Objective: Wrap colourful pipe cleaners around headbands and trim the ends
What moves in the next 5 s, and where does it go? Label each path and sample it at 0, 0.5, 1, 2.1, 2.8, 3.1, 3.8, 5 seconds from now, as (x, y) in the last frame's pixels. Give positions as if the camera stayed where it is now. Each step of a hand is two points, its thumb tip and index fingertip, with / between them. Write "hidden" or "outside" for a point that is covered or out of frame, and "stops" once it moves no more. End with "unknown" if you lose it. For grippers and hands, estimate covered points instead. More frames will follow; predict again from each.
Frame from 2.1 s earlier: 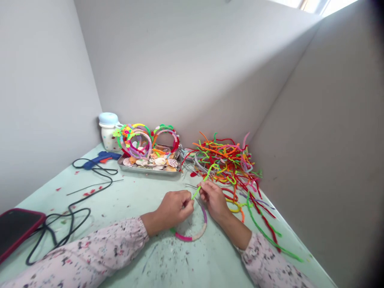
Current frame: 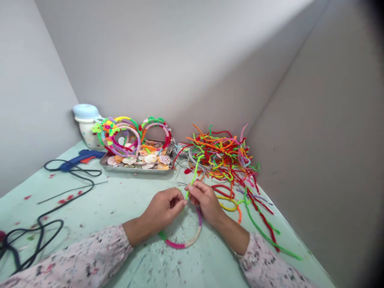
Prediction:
lime green pipe cleaner: (195, 175) (196, 173) (202, 174) (207, 175) (212, 173) (216, 171) (214, 170) (212, 170)
left hand: (185, 202)/(182, 206) (185, 205)/(185, 205) (183, 197)/(186, 194) (182, 197)/(183, 197) (180, 194)/(181, 197) (179, 195)/(181, 200) stops
right hand: (190, 186)/(186, 191) (190, 185)/(190, 192) (196, 179)/(193, 182) (193, 183)/(193, 188) (189, 185)/(190, 193) stops

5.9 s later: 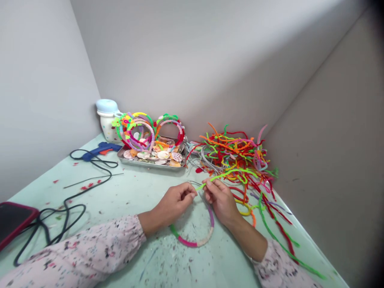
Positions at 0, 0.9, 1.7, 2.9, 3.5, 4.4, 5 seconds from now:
lime green pipe cleaner: (227, 174) (227, 179) (231, 181) (170, 229) (165, 224) (162, 218) (162, 217)
red and yellow handled scissors: (239, 201) (239, 201) (239, 201) (218, 192) (222, 194) (216, 188) (210, 195)
left hand: (195, 194)/(196, 198) (191, 195)/(191, 198) (189, 193)/(190, 196) (190, 179)/(190, 180) (193, 190)/(193, 188) (186, 180)/(188, 178) (185, 178)/(184, 178)
right hand: (208, 182)/(204, 183) (208, 185)/(202, 185) (206, 184)/(202, 185) (225, 195)/(216, 189) (232, 200)/(223, 192) (213, 193)/(206, 181) (204, 197)/(199, 188)

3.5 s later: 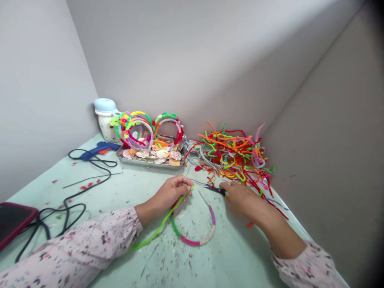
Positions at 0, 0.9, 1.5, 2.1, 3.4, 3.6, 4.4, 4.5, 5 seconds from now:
red and yellow handled scissors: (221, 191) (214, 185) (208, 192) (207, 192) (205, 196) (204, 196) (206, 194) (206, 192) (203, 196)
left hand: (192, 188)/(192, 186) (185, 178)/(186, 176) (184, 177)/(183, 176) (186, 179)/(184, 178) (188, 181)/(187, 183) stops
right hand: (230, 197)/(221, 189) (211, 190)/(205, 179) (202, 194)/(198, 186) (201, 195)/(195, 190) (198, 199)/(193, 190) (198, 199)/(193, 190) (198, 196)/(195, 197) (199, 194)/(197, 198) (196, 200)/(193, 187)

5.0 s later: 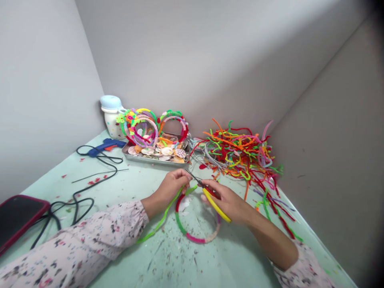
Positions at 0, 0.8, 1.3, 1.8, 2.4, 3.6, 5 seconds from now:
lime green pipe cleaner: (166, 214) (165, 216) (165, 215) (165, 215) (168, 213) (179, 212) (215, 182)
red and yellow handled scissors: (208, 194) (206, 195) (208, 193) (209, 194) (228, 187) hidden (231, 198)
left hand: (190, 179)/(190, 180) (194, 184)/(194, 184) (195, 181)/(193, 184) (194, 182)/(192, 184) (194, 179)/(197, 175) (193, 175)/(191, 169) (184, 166)/(188, 168)
right hand: (201, 197)/(198, 185) (199, 199)/(198, 188) (201, 197)/(201, 188) (202, 196)/(201, 190) (231, 190)/(226, 181) (200, 190)/(197, 191) (227, 188)/(222, 183)

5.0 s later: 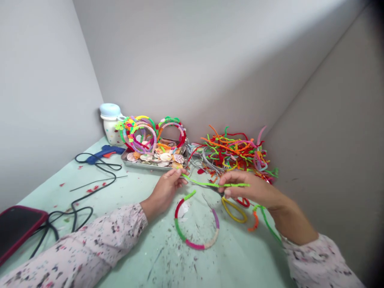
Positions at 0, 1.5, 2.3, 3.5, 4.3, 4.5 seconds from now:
lime green pipe cleaner: (213, 186) (158, 217) (161, 227) (162, 232) (162, 229) (160, 224)
red and yellow handled scissors: (229, 201) (215, 186) (204, 195) (205, 195) (225, 189) (226, 192)
left hand: (182, 170)/(186, 172) (187, 176)/(186, 179) (190, 184)/(190, 185) (191, 184)/(189, 186) (190, 182)/(192, 181) (190, 182)/(190, 181)
right hand: (225, 191)/(220, 186) (207, 193)/(203, 179) (196, 200)/(196, 186) (196, 199)/(198, 192) (223, 192)/(219, 183) (227, 194)/(221, 185)

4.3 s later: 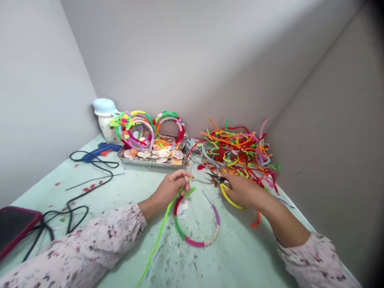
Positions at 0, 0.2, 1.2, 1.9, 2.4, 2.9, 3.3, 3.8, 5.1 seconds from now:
lime green pipe cleaner: (163, 226) (160, 222) (170, 224) (166, 217) (191, 224) (200, 217) (201, 217) (201, 215) (196, 219)
left hand: (190, 179)/(192, 178) (190, 178)/(190, 177) (194, 184)/(197, 176) (191, 174)/(190, 173) (190, 173)/(189, 179) (182, 172)/(183, 177) (184, 171)/(184, 176) (189, 173)/(188, 180) (186, 172)/(191, 175)
right hand: (223, 187)/(219, 179) (227, 189)/(220, 181) (210, 182)/(194, 167) (188, 190)/(192, 200) (189, 190)/(189, 199) (188, 193)/(192, 205) (190, 190)/(193, 201) (190, 188)/(193, 200) (186, 196)/(189, 207)

